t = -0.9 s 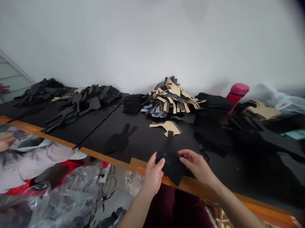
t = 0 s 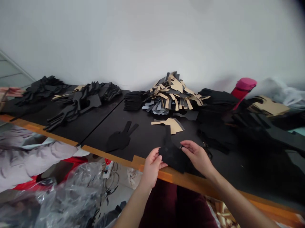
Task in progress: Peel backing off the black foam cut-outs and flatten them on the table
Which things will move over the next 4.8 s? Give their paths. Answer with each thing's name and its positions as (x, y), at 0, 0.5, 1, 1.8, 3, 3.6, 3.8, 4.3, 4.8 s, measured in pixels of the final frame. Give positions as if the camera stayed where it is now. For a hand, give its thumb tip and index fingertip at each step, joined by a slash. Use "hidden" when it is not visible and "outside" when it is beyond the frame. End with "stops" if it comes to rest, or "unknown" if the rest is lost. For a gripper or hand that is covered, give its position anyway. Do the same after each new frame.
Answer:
black fabric cut-out: (173, 155) (173, 154) (175, 157) (168, 139) stops
black foam cut-out: (179, 125) (179, 125) (179, 125) (179, 125) (176, 124) (182, 134) (176, 146) (170, 158) (173, 157)
tan-backed foam cut-out: (173, 125) (173, 125) (173, 125) (170, 123) (190, 121) (190, 125) stops
tan backing paper: hidden hidden hidden hidden hidden (181, 134) (176, 146) (170, 158) (173, 157)
left hand: (163, 155)/(163, 149) (162, 153)/(163, 148) (164, 160)/(166, 154) (170, 164)/(169, 157) (176, 131)/(176, 132) (156, 147)/(154, 139) (161, 162)/(157, 156) (159, 161)/(157, 160) (168, 164)/(160, 154)
right hand: (182, 148)/(181, 144) (182, 147)/(180, 143) (182, 148)/(180, 146) (171, 131)/(170, 132) (192, 127)/(190, 123) (183, 134)/(181, 128) (182, 145)/(179, 136) (182, 156)/(180, 153) (183, 157)/(184, 155)

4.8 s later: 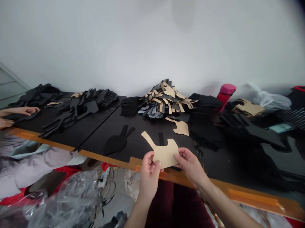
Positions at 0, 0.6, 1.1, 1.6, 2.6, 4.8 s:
tan backing paper: (166, 155) (164, 156) (166, 155) (167, 154) (166, 153) outside
left hand: (161, 160)/(155, 153) (158, 161)/(152, 151) (159, 161)/(154, 152) (160, 162)/(158, 162) (164, 164)/(165, 165) unknown
right hand: (175, 153)/(176, 153) (173, 155)/(174, 145) (174, 156)/(177, 145) (176, 155)/(177, 153) (171, 165)/(166, 164) outside

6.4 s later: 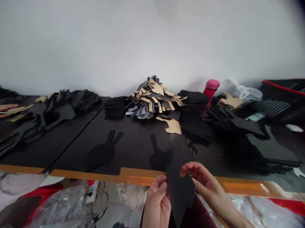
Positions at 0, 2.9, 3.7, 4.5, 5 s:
black fabric cut-out: (102, 154) (180, 174) (173, 167) (163, 159) (177, 145)
black foam cut-out: (180, 189) (211, 170) (191, 164) (179, 157) (173, 158)
left hand: (167, 183)/(163, 179) (169, 190)/(176, 176) (175, 191)/(176, 174) (159, 171)/(160, 161) (163, 162)/(164, 156)
right hand: (192, 178)/(189, 167) (222, 170)/(221, 170) (203, 164)/(203, 165) (188, 156)/(189, 155) (182, 158)/(185, 153)

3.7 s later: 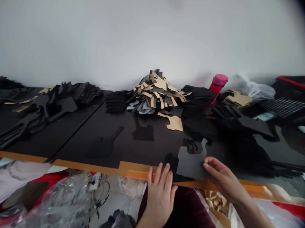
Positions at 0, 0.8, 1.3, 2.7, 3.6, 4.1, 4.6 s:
black fabric cut-out: (173, 163) (163, 156) (178, 143) stops
black foam cut-out: (191, 162) (179, 155) (173, 156) (171, 154) stops
left hand: (174, 187)/(175, 171) (159, 167)/(159, 157) (163, 159)/(164, 153) (163, 157)/(163, 151) (163, 156)/(163, 152) (155, 156)/(162, 152) (161, 159)/(163, 154)
right hand: (204, 164)/(204, 164) (189, 155)/(190, 154) (183, 156)/(186, 151) (181, 154)/(177, 151) stops

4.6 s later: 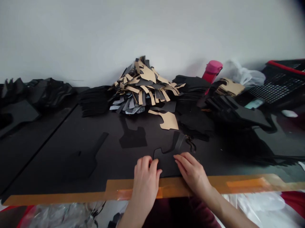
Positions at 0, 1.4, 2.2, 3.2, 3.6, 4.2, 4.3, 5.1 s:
black fabric cut-out: (174, 143) (174, 143) (151, 167) (172, 152) (170, 156) (155, 167) (156, 167) (169, 142)
black foam cut-out: (167, 163) (171, 158) (166, 163) (163, 170) (166, 173) (174, 171) (174, 173) (170, 169)
left hand: (157, 169)/(159, 162) (170, 164)/(170, 161) (161, 170)/(154, 154) (158, 175)/(169, 151) (163, 182)/(163, 143) (151, 180)/(152, 164) (151, 181)/(155, 167) (152, 184)/(151, 174)
right hand: (179, 161)/(174, 158) (177, 141)/(176, 129) (178, 156)/(177, 136) (175, 174)/(166, 176) (186, 187)/(177, 192) (186, 164)/(188, 157) (186, 166)/(188, 160) (178, 158)/(182, 155)

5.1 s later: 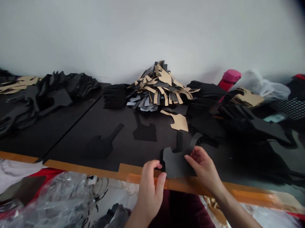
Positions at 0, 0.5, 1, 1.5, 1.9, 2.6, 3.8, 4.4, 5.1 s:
black foam cut-out: (177, 163) (174, 161) (174, 161) (174, 161) (174, 162) (176, 161) (178, 161) (177, 161) (169, 161)
left hand: (160, 172)/(160, 164) (164, 168)/(166, 161) (164, 167)/(165, 160) (164, 166)/(166, 160) (159, 166)/(165, 160) (171, 169)/(174, 164) (171, 170)/(176, 163) (171, 169)/(174, 158) (168, 172)/(169, 148)
right hand: (186, 155)/(190, 154) (181, 153)/(184, 152) (181, 153)/(183, 151) (180, 153)/(183, 151) (181, 153)/(183, 151) (181, 153)/(183, 151) (183, 154)/(183, 153) (183, 155)/(181, 153) (175, 152)/(174, 151)

